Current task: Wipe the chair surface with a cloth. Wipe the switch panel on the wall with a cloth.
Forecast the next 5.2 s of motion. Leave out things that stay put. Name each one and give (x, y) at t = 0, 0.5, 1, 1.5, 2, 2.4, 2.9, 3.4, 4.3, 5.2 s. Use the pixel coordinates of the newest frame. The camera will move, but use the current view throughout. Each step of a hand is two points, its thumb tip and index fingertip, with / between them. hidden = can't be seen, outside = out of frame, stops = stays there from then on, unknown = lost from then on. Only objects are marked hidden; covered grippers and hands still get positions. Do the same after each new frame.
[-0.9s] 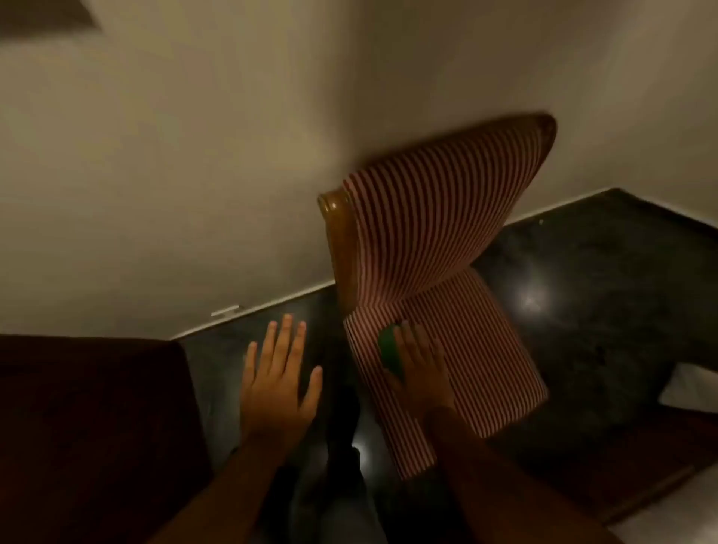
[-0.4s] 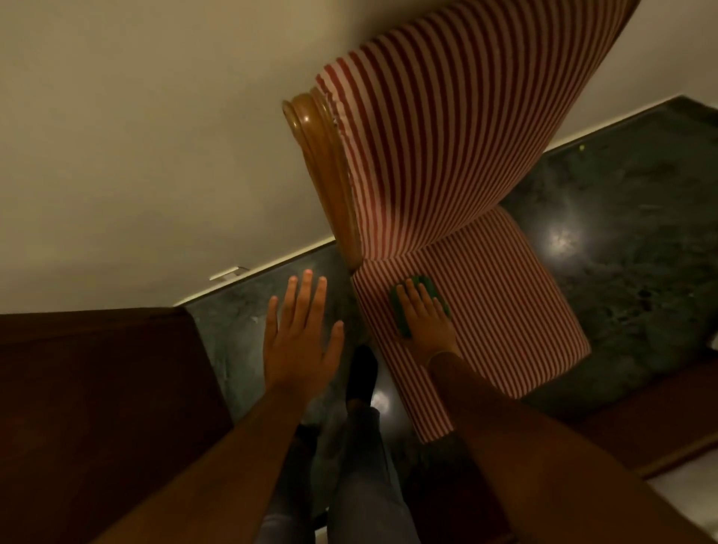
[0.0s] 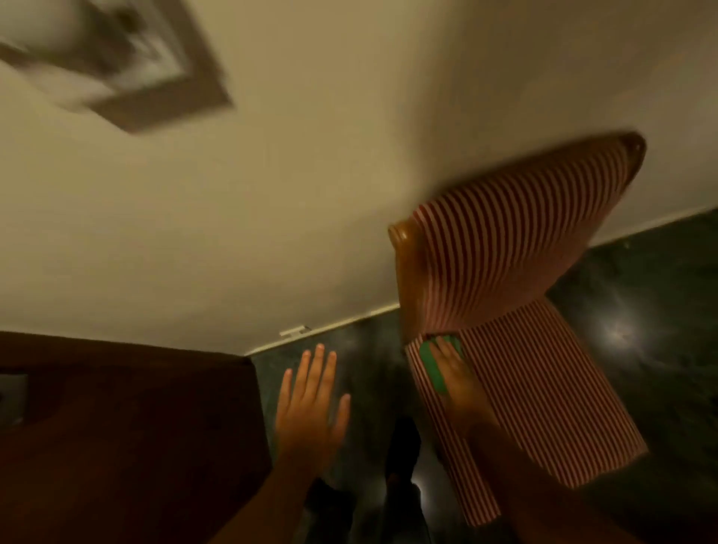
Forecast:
green cloth: (441, 361) (1, 237) hidden outside outside outside outside outside outside outside
left hand: (342, 393)/(326, 354) outside unknown
right hand: (439, 371)/(434, 338) (48, 282)/outside unknown

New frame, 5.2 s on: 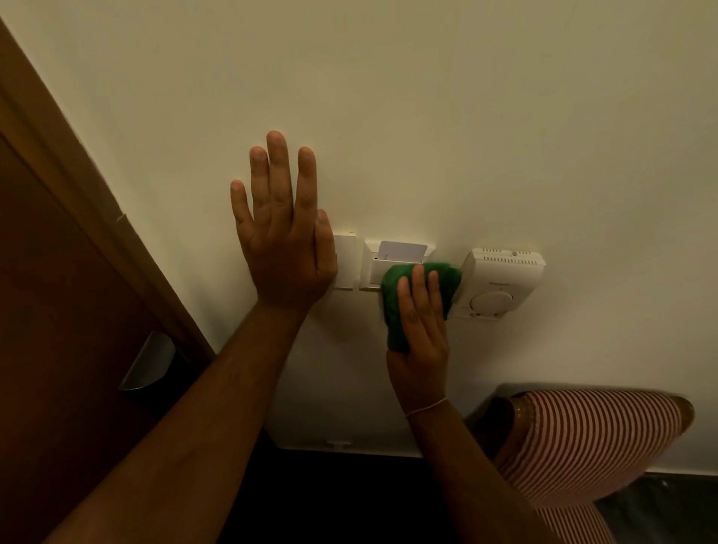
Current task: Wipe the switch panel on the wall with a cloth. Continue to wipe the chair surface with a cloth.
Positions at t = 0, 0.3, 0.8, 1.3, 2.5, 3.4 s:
green cloth: (417, 301) (407, 317) (369, 297) (417, 309) (589, 476) outside
left hand: (312, 206)/(285, 150) (308, 206)/(283, 149) (305, 209)/(279, 147) (305, 207)/(278, 147) (513, 477)/(503, 429) (493, 536)/(487, 499)
right hand: (401, 307)/(413, 277) (394, 324)/(399, 292) (358, 303)/(357, 273) (404, 317)/(405, 287) (576, 497)/(571, 450) outside/(515, 534)

